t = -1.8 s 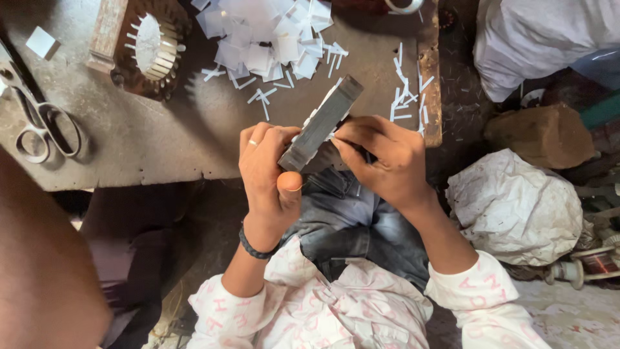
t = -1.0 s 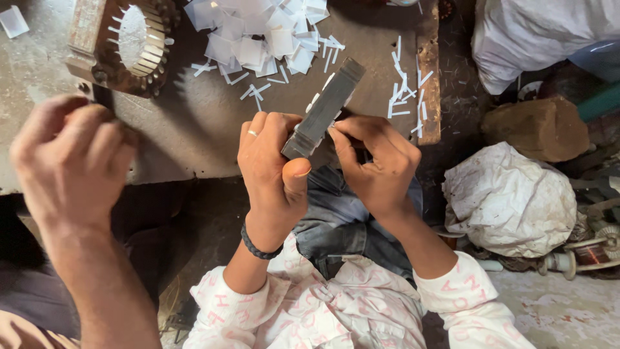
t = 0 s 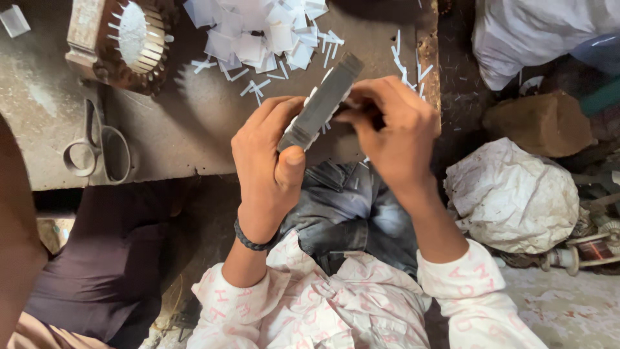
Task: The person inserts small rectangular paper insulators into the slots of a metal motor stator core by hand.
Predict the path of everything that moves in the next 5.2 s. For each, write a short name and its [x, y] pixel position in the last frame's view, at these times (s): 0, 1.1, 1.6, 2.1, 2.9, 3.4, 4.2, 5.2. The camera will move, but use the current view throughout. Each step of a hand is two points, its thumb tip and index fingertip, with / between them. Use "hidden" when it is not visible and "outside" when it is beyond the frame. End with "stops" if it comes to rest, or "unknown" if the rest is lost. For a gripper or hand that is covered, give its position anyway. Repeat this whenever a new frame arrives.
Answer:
gray laminated stator core: [321, 103] [316, 128] [316, 128] [316, 128] [316, 128] [316, 128] [328, 91] [337, 99]
small white paper insulator: hidden hidden hidden outside [377, 190] [374, 204] [344, 134] hidden
left hand: [300, 152]/[307, 102] [210, 139]/[268, 103] [212, 128]/[269, 104] [231, 204]/[258, 197] [372, 196]/[369, 187] [365, 206]/[371, 202] [356, 87]/[331, 45] [361, 102]/[320, 37]

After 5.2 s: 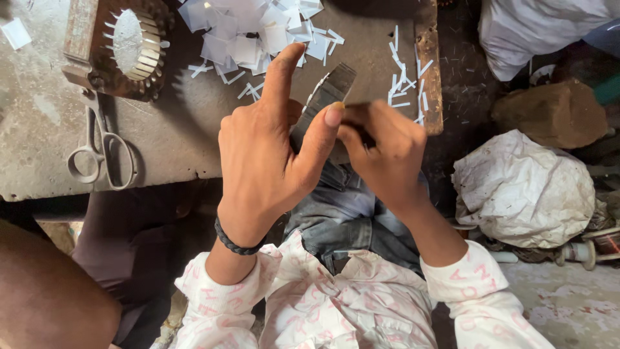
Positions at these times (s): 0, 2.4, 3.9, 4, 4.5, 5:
gray laminated stator core: [323, 100] [304, 124] [304, 124] [308, 112] [314, 95] [319, 92]
small white paper insulator: hidden hidden [336, 140] [325, 127] [322, 113] hidden
left hand: [340, 105]/[295, 39] [204, 208]/[208, 170] [262, 170]/[241, 119] [280, 145]/[262, 92] [284, 103]/[296, 71] [290, 100]/[304, 73]

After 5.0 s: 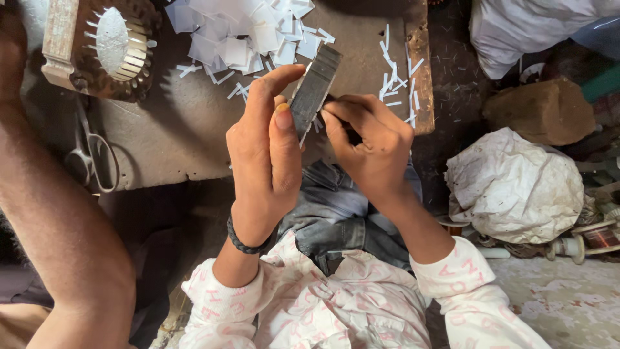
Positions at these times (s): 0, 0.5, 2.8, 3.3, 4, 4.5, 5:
gray laminated stator core: [311, 93] [311, 92] [301, 124] stops
small white paper insulator: hidden hidden hidden hidden [384, 107] [367, 188] [364, 193]
left hand: [281, 103]/[294, 76] [280, 103]/[297, 76] [166, 145]/[243, 110] [158, 137]/[236, 105] [292, 247]/[296, 220] [360, 193]/[357, 180] [359, 198]/[359, 191]

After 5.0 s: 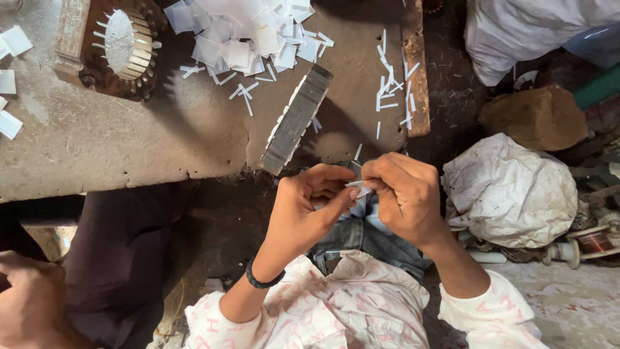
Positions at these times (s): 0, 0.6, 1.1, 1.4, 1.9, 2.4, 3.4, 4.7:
gray laminated stator core: [296, 119] [296, 119] [296, 119] [300, 97] [298, 107] [301, 98] [305, 98] [313, 101]
small white paper insulator: [358, 187] [356, 188] [368, 169] [337, 146] hidden hidden hidden hidden
left hand: [353, 192]/[353, 185] [344, 191]/[347, 189] [314, 110]/[271, 52] [317, 95]/[273, 23] [308, 113]/[277, 69] [315, 101]/[286, 60] [317, 104]/[286, 54] [203, 61]/[191, 44]
right hand: [379, 175]/[372, 176] [360, 192]/[362, 172] [374, 171]/[378, 160] [341, 145]/[347, 138] [317, 124]/[321, 113] [318, 117]/[323, 105] [316, 101]/[343, 89] [372, 83]/[376, 80]

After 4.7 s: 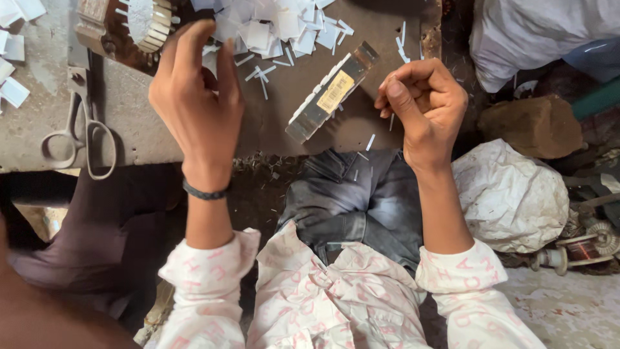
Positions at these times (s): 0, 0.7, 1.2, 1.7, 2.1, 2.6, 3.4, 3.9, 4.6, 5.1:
gray laminated stator core: [332, 93] [332, 93] [332, 93] [332, 93] [332, 93] [337, 92] [349, 67] [346, 73] [336, 97] [333, 92]
small white paper insulator: hidden hidden [343, 176] [371, 181] [365, 184] [359, 126] [344, 95] [345, 101] hidden hidden
left hand: [227, 46]/[217, 28] [191, 30]/[196, 21] [333, 184]/[328, 160] [363, 186]/[362, 175] [349, 184]/[359, 181] [306, 120]/[288, 55] [318, 73]/[317, 30] [310, 79]/[319, 40] [243, 71]/[236, 46] [250, 93]/[225, 67]
right hand: [394, 82]/[398, 80] [394, 91]/[400, 89] [361, 180]/[370, 151] [386, 174]/[385, 174] [368, 184]/[372, 171] [364, 130]/[373, 122] [351, 97]/[357, 91] [355, 93]/[370, 83] [357, 86]/[375, 83] [358, 80]/[373, 80]

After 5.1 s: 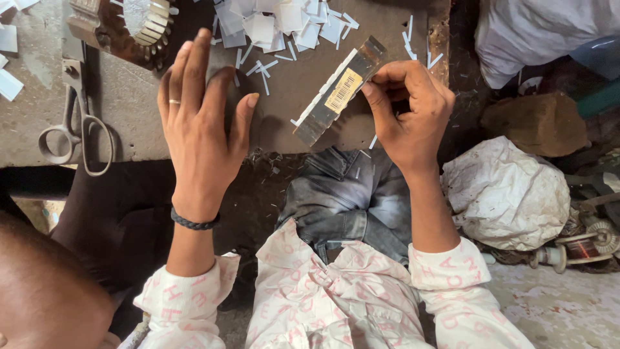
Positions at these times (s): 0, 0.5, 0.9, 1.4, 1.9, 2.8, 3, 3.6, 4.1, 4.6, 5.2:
gray laminated stator core: [340, 91] [340, 91] [340, 91] [340, 91] [340, 91] [340, 91] [340, 91] [344, 83] [347, 75] [325, 97] [312, 107]
small white paper insulator: hidden [243, 82] [245, 107] [243, 170] [328, 175] [349, 178] [352, 180] [350, 124] [338, 111] [336, 124] hidden
left hand: [253, 90]/[228, 62] [258, 113]/[234, 89] [276, 161]/[243, 113] [239, 174]/[250, 158] [320, 181]/[320, 170] [337, 184]/[341, 186] [346, 178]/[345, 174] [380, 67]/[391, 53] [351, 88]/[366, 67] [346, 104]/[308, 33] [330, 125]/[273, 59]
right hand: [363, 77]/[379, 77] [361, 80]/[379, 78] [360, 83]/[377, 81] [366, 95]/[383, 94] [330, 178]/[338, 166] [355, 182]/[358, 170] [364, 176]/[365, 164] [358, 128]/[364, 123] [342, 116]/[347, 111] [342, 124]/[349, 113] [335, 110]/[358, 98]

